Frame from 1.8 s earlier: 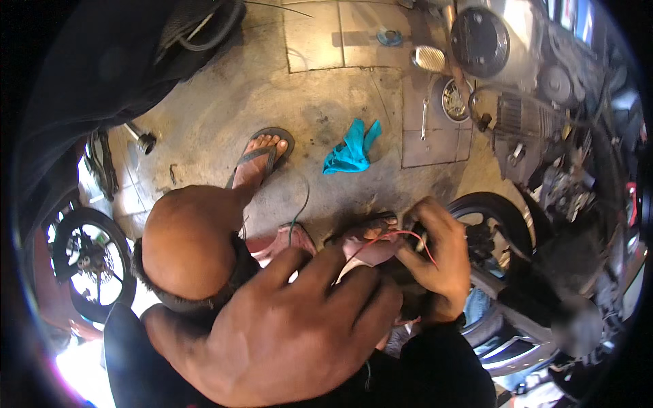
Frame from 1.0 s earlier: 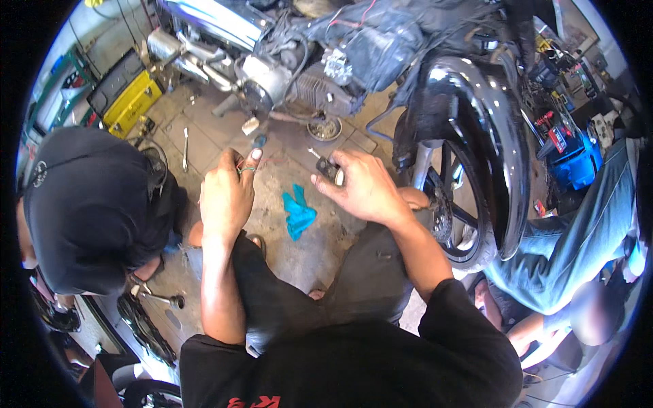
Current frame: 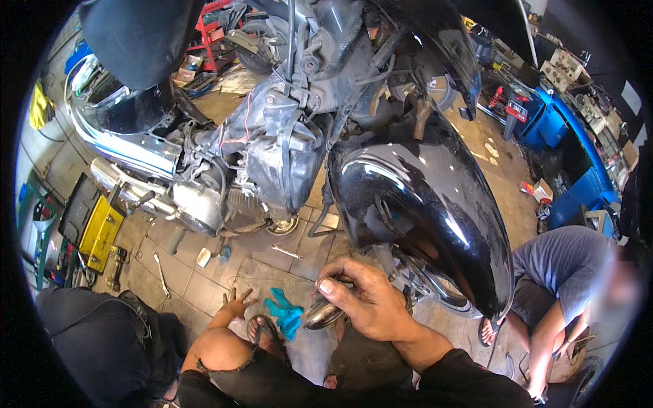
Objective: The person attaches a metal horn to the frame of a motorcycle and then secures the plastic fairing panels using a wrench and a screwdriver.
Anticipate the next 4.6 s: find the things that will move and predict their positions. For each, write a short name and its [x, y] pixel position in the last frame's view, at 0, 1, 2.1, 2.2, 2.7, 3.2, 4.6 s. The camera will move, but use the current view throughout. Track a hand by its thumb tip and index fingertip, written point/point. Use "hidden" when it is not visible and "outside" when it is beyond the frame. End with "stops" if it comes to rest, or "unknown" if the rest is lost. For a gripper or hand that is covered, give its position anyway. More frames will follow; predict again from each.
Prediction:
round metal horn: [326, 309] [331, 139] [322, 143] [324, 146] [330, 150] [344, 154] [358, 139]
horn wiring connector: [420, 120] [420, 120] [366, 97] [367, 97] [375, 105] [395, 114] [407, 99]
left hand: [252, 313]/[257, 294] [352, 137]/[348, 105] [324, 142]/[329, 111] [326, 143]/[331, 110] [335, 150]/[341, 114] [356, 159]/[360, 118] [367, 137]/[355, 109]
right hand: [322, 284]/[322, 281] [456, 207]/[455, 196] [374, 97]/[376, 115] [376, 95]/[376, 113] [380, 97]/[373, 105] [403, 115]/[388, 115] [414, 100]/[395, 116]

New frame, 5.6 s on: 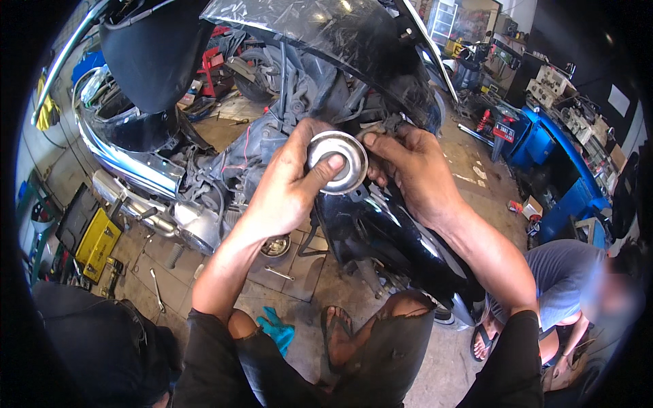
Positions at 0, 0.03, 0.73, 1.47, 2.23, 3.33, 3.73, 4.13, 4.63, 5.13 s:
round metal horn: [337, 162] [336, 162] [321, 157] [338, 166] [337, 166] [335, 161] [341, 156] [338, 148] [327, 152] [318, 147]
horn wiring connector: [365, 136] [365, 134] [357, 124] [368, 131] [364, 135] [366, 132] [369, 126] [378, 122] [355, 129] [344, 131]
left hand: [340, 158]/[335, 141] [339, 157]/[335, 141] [320, 145]/[326, 131] [337, 155]/[341, 139] [340, 158]/[337, 139] [343, 157]/[336, 135] [348, 150]/[345, 128] [341, 136]/[340, 119] [326, 112]/[335, 128] [314, 104]/[327, 117]
right hand: [368, 137]/[361, 147] [367, 137]/[360, 146] [378, 134]/[367, 134] [386, 125]/[377, 126] [374, 129]/[371, 134] [368, 138]/[366, 137] [372, 133]/[365, 131] [380, 135]/[367, 136] [362, 122]/[361, 146] [346, 123]/[348, 140]

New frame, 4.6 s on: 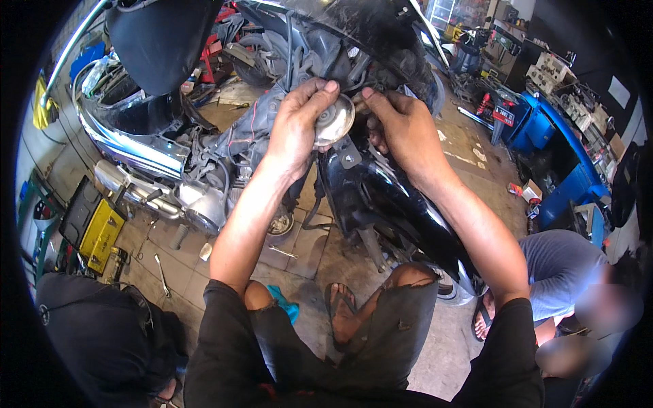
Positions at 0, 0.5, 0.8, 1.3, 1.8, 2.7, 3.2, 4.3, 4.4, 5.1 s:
round metal horn: [333, 119] [324, 115] [337, 116] [337, 107] [371, 83] [383, 67] [388, 60] [396, 56] [396, 58] [388, 58]
left hand: [332, 83]/[340, 98] [321, 76]/[333, 89] [334, 81]/[336, 90] [328, 71]/[330, 82] [345, 49]/[333, 46] [368, 56]/[364, 43] [377, 70]/[365, 40] [385, 67]/[383, 53] [383, 67]/[382, 51] [368, 66]/[380, 45]
right hand: [365, 93]/[364, 116] [350, 93]/[352, 109] [358, 92]/[356, 105] [362, 93]/[357, 115] [386, 135]/[397, 109] [410, 104]/[410, 99] [408, 99]/[412, 89] [397, 95]/[403, 91] [398, 96]/[405, 94] [391, 98]/[400, 92]

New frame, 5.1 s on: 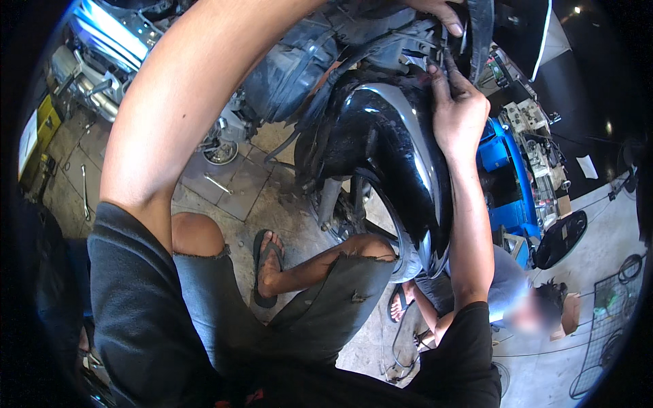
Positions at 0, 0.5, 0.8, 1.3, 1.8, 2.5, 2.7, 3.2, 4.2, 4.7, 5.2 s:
round metal horn: [459, 37] [462, 36] [467, 35] [472, 37] [452, 34] [442, 17] [441, 18] [454, 30] [465, 65] [450, 84] [467, 64]
left hand: [450, 33]/[462, 23] [436, 41]/[439, 32] [453, 35]/[460, 22] [456, 35]/[467, 16] [434, 33]/[455, 17] [430, 33]/[454, 3] [431, 27]/[451, 10] [444, 37]/[458, 17] [451, 83]/[447, 35] [440, 76]/[438, 46] [427, 60]/[435, 33]
right hand: [436, 69]/[441, 68] [437, 71]/[447, 70] [443, 72]/[453, 64] [446, 74]/[460, 63] [453, 82]/[464, 70] [467, 70]/[501, 70] [470, 66]/[499, 68] [454, 76]/[474, 78] [458, 96]/[472, 85] [434, 100]/[457, 89] [452, 88]/[463, 80]

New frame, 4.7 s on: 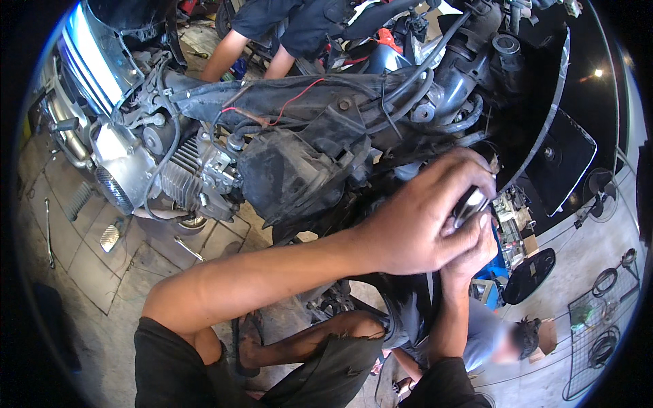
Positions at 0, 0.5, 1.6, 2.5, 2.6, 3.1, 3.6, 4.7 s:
round metal horn: [472, 205] [486, 177] [479, 163] [477, 149] [477, 147] [473, 143] [469, 143] hidden
left hand: [477, 213]/[484, 185] [456, 178]/[471, 153] [482, 180]/[488, 136] [473, 150]/[478, 113] [477, 148]/[481, 119] [470, 142]/[484, 117] [475, 140]/[472, 123] [460, 118]/[463, 105]
right hand: [446, 208]/[467, 194] [462, 194]/[472, 183] [455, 192]/[460, 182] [459, 187]/[458, 188] [459, 186]/[457, 188] [454, 182]/[453, 174] [452, 191]/[447, 187] [447, 196]/[439, 181]

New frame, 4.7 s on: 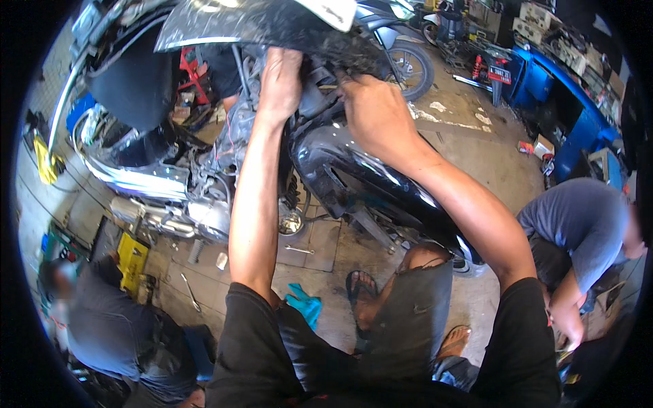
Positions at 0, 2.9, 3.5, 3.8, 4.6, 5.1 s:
round metal horn: hidden hidden hidden hidden [304, 91] [300, 73]
small silver wrench: [299, 250] hidden [310, 259] [294, 252] hidden hidden
left hand: [293, 48]/[301, 31] [296, 252]/[297, 250] [306, 257]/[306, 258] [290, 248]/[294, 249] [281, 74]/[271, 70] [298, 62]/[280, 51]

